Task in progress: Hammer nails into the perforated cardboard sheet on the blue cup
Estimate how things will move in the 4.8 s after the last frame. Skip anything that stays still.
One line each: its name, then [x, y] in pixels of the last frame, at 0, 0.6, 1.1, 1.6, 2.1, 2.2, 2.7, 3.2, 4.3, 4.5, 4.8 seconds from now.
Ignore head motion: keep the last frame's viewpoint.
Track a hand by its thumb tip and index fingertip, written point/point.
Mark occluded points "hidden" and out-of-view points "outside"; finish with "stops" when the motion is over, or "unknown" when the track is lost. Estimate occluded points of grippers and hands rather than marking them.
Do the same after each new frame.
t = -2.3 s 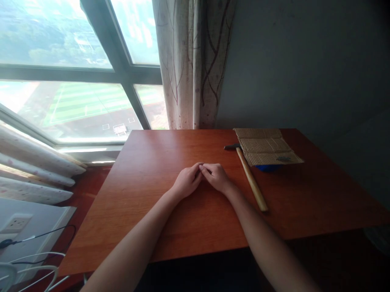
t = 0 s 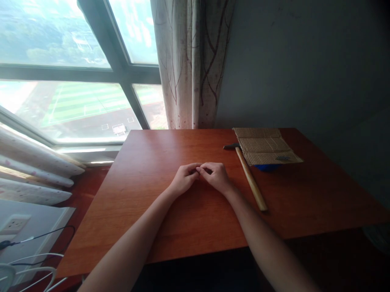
left hand: [200, 173]/[207, 169] [200, 175]/[207, 170] [201, 173]/[203, 175] [203, 171]/[202, 179] stops

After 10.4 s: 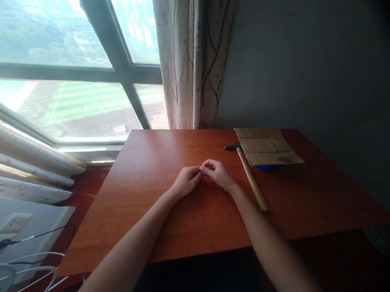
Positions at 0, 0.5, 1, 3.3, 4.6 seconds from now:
wooden-handled hammer: [249, 174] [249, 174] [249, 174] [139, 193] [140, 201]
right hand: [199, 167]/[203, 171] [200, 167]/[203, 173] [254, 176]/[251, 184] [142, 216]/[145, 204] [299, 151]/[290, 152]

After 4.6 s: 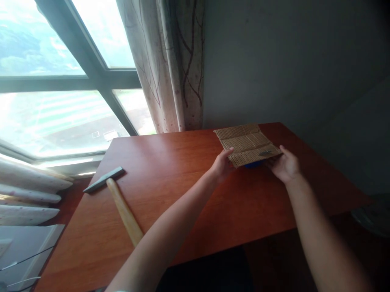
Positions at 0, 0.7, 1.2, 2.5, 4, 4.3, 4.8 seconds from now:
perforated cardboard sheet: [246, 144] [169, 146] [146, 150] [143, 147] stops
blue cup: [253, 165] [182, 166] [159, 169] [153, 169] stops
left hand: [235, 149]/[238, 149] [155, 159]/[160, 154] [128, 163]/[134, 155] [102, 153]/[105, 152] [140, 183]/[141, 184] [141, 186]/[146, 182] [141, 164]/[142, 161]
right hand: [281, 146]/[273, 147] [198, 152]/[198, 148] [173, 156]/[174, 152] [168, 153]/[168, 145] [150, 163]/[152, 155] stops

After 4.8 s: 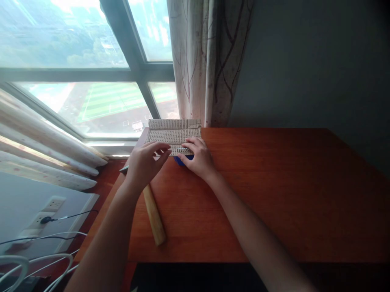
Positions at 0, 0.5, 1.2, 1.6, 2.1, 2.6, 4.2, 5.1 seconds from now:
metal nail: hidden [177, 147] [160, 172] hidden hidden hidden [161, 174] [161, 174]
metal nail: hidden hidden hidden hidden [180, 149] [165, 162] [153, 169] hidden
left hand: [171, 153]/[171, 151] [174, 145]/[175, 145] [164, 171]/[162, 173] [169, 168]/[169, 169] [179, 148]/[180, 148] [165, 166]/[165, 165] unknown

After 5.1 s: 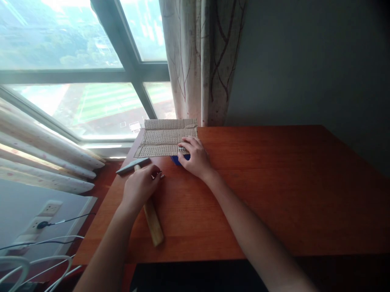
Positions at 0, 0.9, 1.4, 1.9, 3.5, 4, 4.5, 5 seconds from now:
metal nail: hidden [177, 149] [178, 147] [168, 149] hidden hidden hidden hidden
metal nail: hidden hidden hidden hidden [174, 139] [160, 169] [160, 173] [160, 174]
left hand: [162, 174]/[159, 176] [174, 153]/[175, 151] [175, 146]/[177, 145] [167, 148]/[164, 148] [172, 137]/[172, 137] [159, 170]/[159, 169] [161, 174]/[159, 174] [161, 174]/[159, 174]

